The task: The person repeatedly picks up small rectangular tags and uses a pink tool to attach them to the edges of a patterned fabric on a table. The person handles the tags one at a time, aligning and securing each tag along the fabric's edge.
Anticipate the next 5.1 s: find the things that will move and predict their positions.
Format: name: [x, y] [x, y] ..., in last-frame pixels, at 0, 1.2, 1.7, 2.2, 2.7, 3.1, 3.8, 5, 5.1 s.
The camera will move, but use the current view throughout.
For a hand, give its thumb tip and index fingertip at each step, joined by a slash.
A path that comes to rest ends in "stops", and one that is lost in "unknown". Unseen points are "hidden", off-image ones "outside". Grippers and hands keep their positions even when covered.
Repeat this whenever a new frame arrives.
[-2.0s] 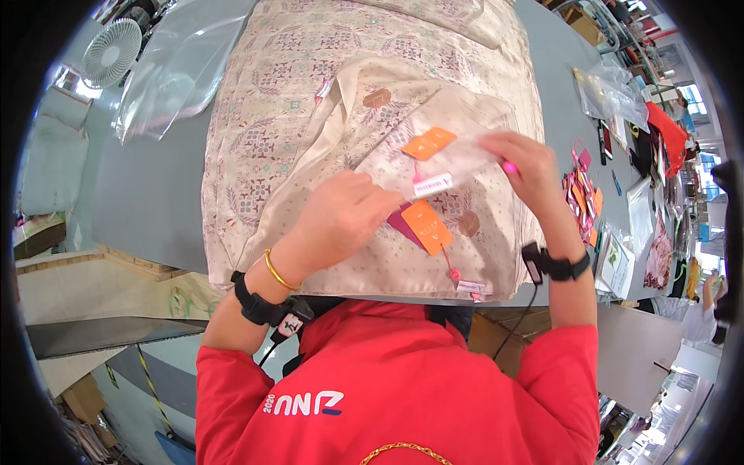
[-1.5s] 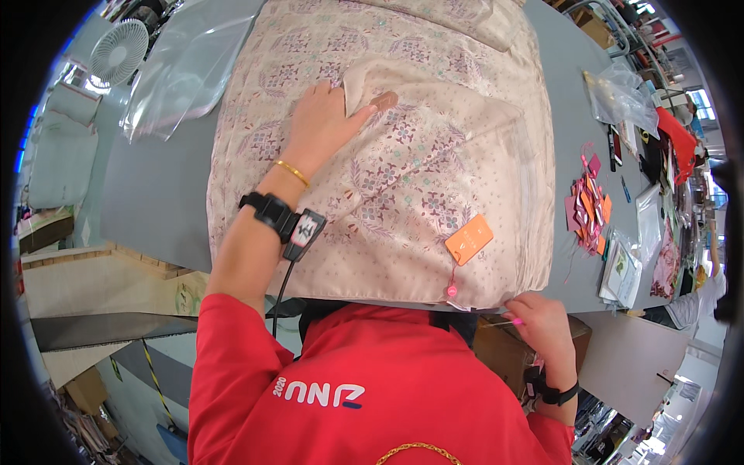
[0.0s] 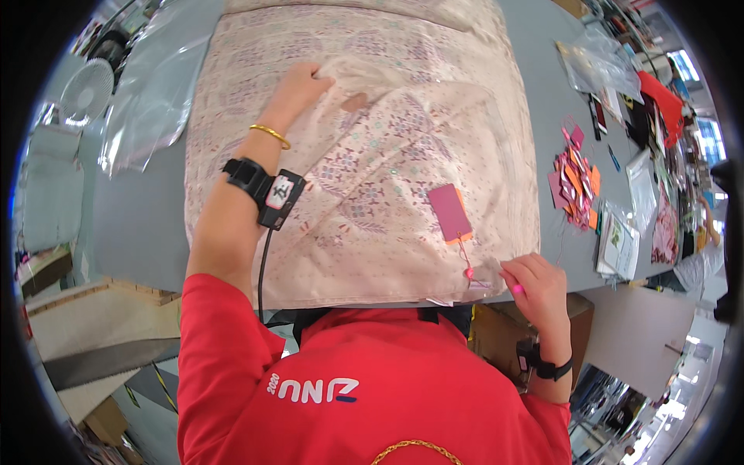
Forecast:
pink-handled hook tool: [516, 289] [530, 257] [482, 253] [517, 256] [533, 217] [518, 265] [518, 262] [538, 217] [547, 227]
bunch of beige patterned scarves: [384, 186] [467, 222] [431, 175] [477, 249] [454, 191] [317, 107] hidden hidden hidden
beige patterned scarf: hidden hidden hidden hidden [476, 244] [425, 198] [438, 164] [381, 154] [381, 154]
left hand: [330, 82]/[320, 79] [462, 203]/[463, 192] [449, 126]/[449, 114] [475, 231]/[478, 216] [471, 153]/[474, 137] [286, 14]/[289, 10] [395, 219]/[421, 179] [325, 213]/[355, 182] [352, 211]/[388, 184]
right hand: [507, 274]/[509, 270] [517, 251]/[506, 250] [477, 257]/[484, 244] [514, 248]/[518, 245] [518, 209]/[524, 199] [516, 252]/[522, 247] [506, 254]/[518, 245] [532, 225]/[540, 222] [548, 211]/[558, 203]

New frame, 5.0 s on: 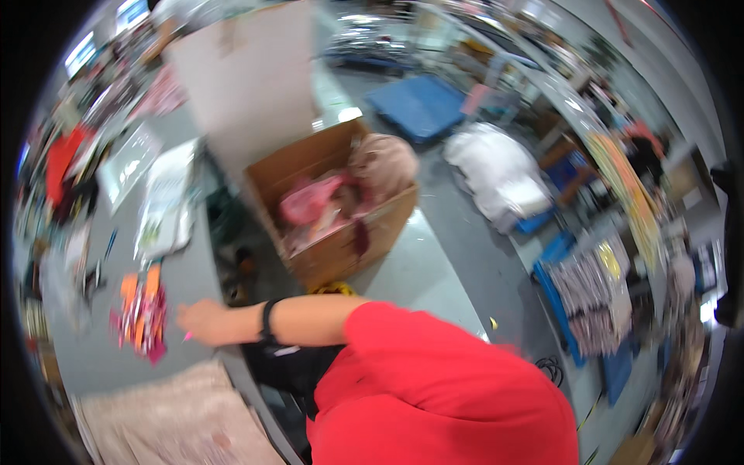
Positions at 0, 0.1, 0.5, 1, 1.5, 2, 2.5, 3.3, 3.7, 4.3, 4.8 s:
pink-handled hook tool: [188, 337] [189, 324] [196, 267] [217, 189] [144, 265] [171, 389] [229, 432] [242, 382] [204, 406] [255, 386] [260, 393]
beige patterned scarf: [174, 424] [174, 424] [174, 424] [174, 424] [174, 424] [174, 424] [174, 424] outside outside outside outside
orange and maroon hang tag: hidden hidden hidden hidden [143, 274] [187, 403] [242, 444] outside stops
left hand: outside outside [265, 459]/[230, 448] outside outside [183, 444]/[182, 406] outside/[233, 463] [258, 456]/[240, 453] [263, 432]/[250, 433] [265, 429]/[265, 429] [266, 429]/[266, 432]
right hand: [197, 339]/[190, 329] [178, 326]/[166, 321] [143, 333]/[146, 331] [213, 213]/[202, 197] [146, 279]/[139, 275] [176, 411]/[186, 410] [237, 452]/[247, 447] [244, 392]/[243, 394] [211, 414]/[209, 403] [254, 388]/[254, 384] [261, 393]/[261, 390]

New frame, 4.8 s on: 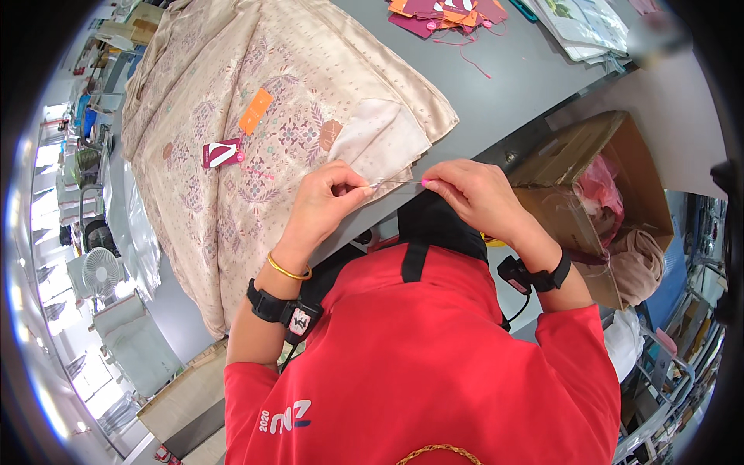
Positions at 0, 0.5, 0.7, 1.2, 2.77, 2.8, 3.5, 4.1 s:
pink-handled hook tool: [427, 183] [386, 191] hidden hidden hidden hidden [459, 134] [437, 147]
orange and maroon hang tag: [241, 130] [241, 130] [241, 130] [252, 140] [293, 165] [293, 165] [307, 167] [305, 168]
left hand: [368, 193]/[363, 192] [376, 194]/[368, 190] [314, 187]/[311, 180] [221, 164]/[225, 164] [351, 178]/[361, 165] [354, 180]/[362, 165] [373, 186]/[371, 182] [365, 186]/[365, 180]
right hand: [430, 185]/[430, 182] [397, 195]/[386, 186] [399, 192]/[378, 187] [398, 186]/[386, 179] [443, 192]/[418, 179] [450, 189]/[425, 176] [453, 154]/[451, 140] [413, 161]/[409, 172]

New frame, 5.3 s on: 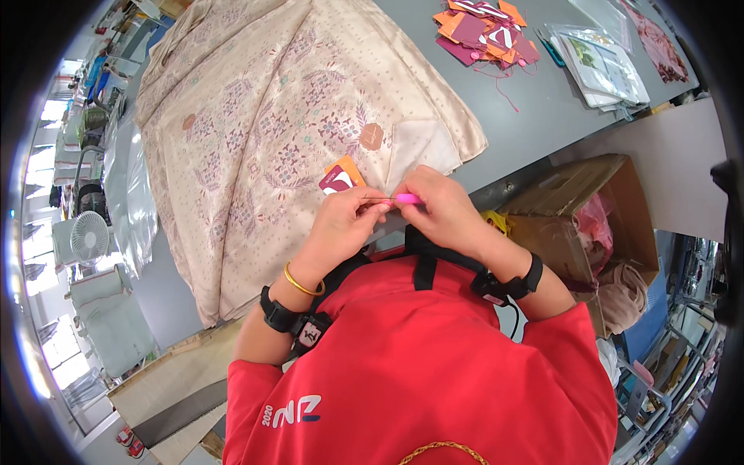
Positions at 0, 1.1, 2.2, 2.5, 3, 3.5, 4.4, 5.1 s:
pink-handled hook tool: [406, 199] [484, 152] [465, 168] [447, 161] [431, 203] [417, 211] [385, 219] [397, 210]
beige patterned scarf: [306, 134] [277, 137] hidden hidden hidden hidden hidden hidden
beige patterned scarf: hidden hidden [303, 146] [310, 145] [296, 153] [298, 145] [298, 127] [298, 127]
left hand: [382, 205]/[386, 203] [358, 149]/[360, 136] [384, 208]/[378, 207] [306, 155]/[299, 147] [366, 219]/[364, 215] [367, 220]/[365, 219] [485, 107]/[486, 103] [273, 101]/[283, 97]
right hand: [401, 207]/[402, 201] [458, 145]/[454, 132] [440, 173]/[445, 171] [440, 170]/[444, 158] [432, 205]/[429, 200] [423, 215]/[421, 208] [379, 229]/[375, 223] [400, 215]/[380, 208]

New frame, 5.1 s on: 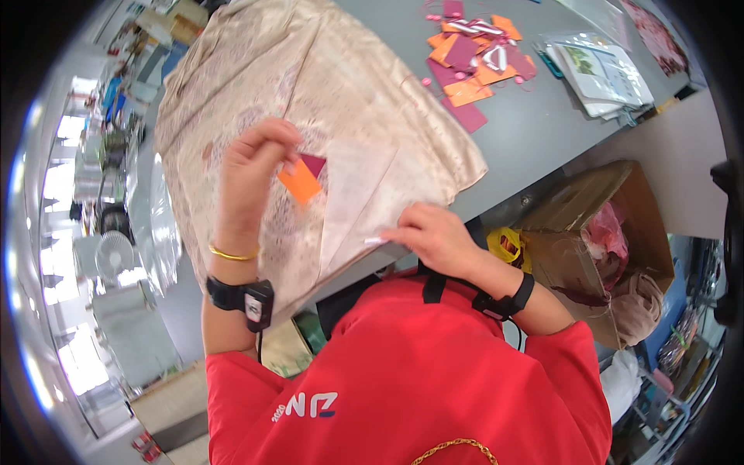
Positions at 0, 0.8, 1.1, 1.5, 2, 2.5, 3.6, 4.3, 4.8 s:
pink-handled hook tool: [403, 237] [416, 226] [446, 230] [442, 229] [437, 228] [403, 239] [387, 235] [412, 199] [437, 205]
beige patterned scarf: [308, 157] [308, 157] [308, 157] [310, 165] [315, 167] [311, 163] [310, 171] [312, 170] [324, 145]
orange and maroon hang tag: [302, 177] [325, 201] [328, 201] [332, 204] [330, 206] [331, 217] [340, 218] [304, 217] [356, 165]
left hand: [280, 143]/[288, 139] [359, 237]/[369, 216] [364, 237]/[375, 222] [386, 236]/[388, 231] [375, 245]/[375, 239] [357, 249]/[360, 252] [363, 245]/[369, 251] [350, 257]/[348, 248] [337, 201]/[336, 186]
right hand: [407, 241]/[387, 236] [416, 236]/[383, 225] [455, 241]/[424, 224] [454, 227]/[441, 208] [419, 239]/[427, 240] [378, 250]/[370, 242] [369, 249]/[372, 237] [399, 226]/[380, 175] [425, 203]/[422, 188]

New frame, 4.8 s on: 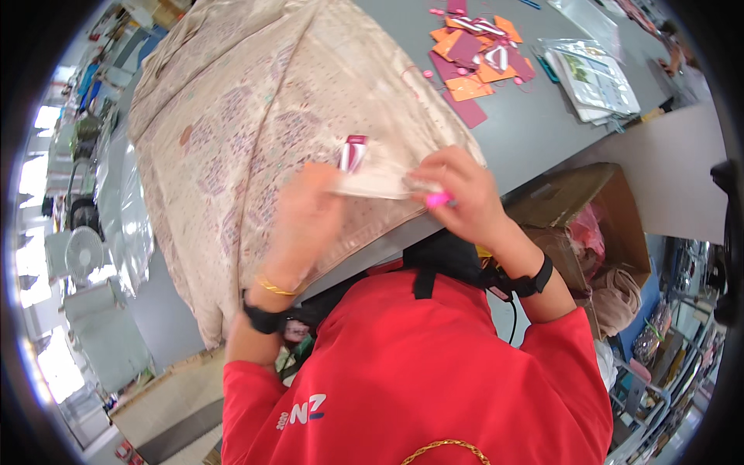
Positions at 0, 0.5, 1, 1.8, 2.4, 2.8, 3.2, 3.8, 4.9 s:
pink-handled hook tool: [437, 199] [432, 177] [438, 172] [421, 192] [416, 223] [410, 223] [402, 228] [390, 235] [404, 219]
beige patterned scarf: hidden [297, 170] [294, 165] [293, 157] [287, 154] [286, 159] [287, 161] [288, 154] [288, 154]
orange and maroon hang tag: [467, 99] [467, 99] [467, 99] [467, 99] [467, 99] [467, 99] [467, 99] [467, 99] [283, 179]
left hand: [330, 192]/[330, 175] [223, 181]/[220, 168] [381, 214]/[371, 208] [305, 199]/[297, 186] [359, 240]/[356, 239] [361, 241]/[355, 241] [366, 242]/[359, 241] [397, 110]/[397, 107] [321, 240]/[331, 222]
right hand: [425, 196]/[423, 181] [420, 187]/[437, 178] [409, 185]/[433, 193] [410, 193]/[416, 190] [420, 227]/[417, 220] [418, 229]/[413, 221] [412, 235]/[402, 228] [393, 249]/[372, 243] [396, 233]/[373, 229]

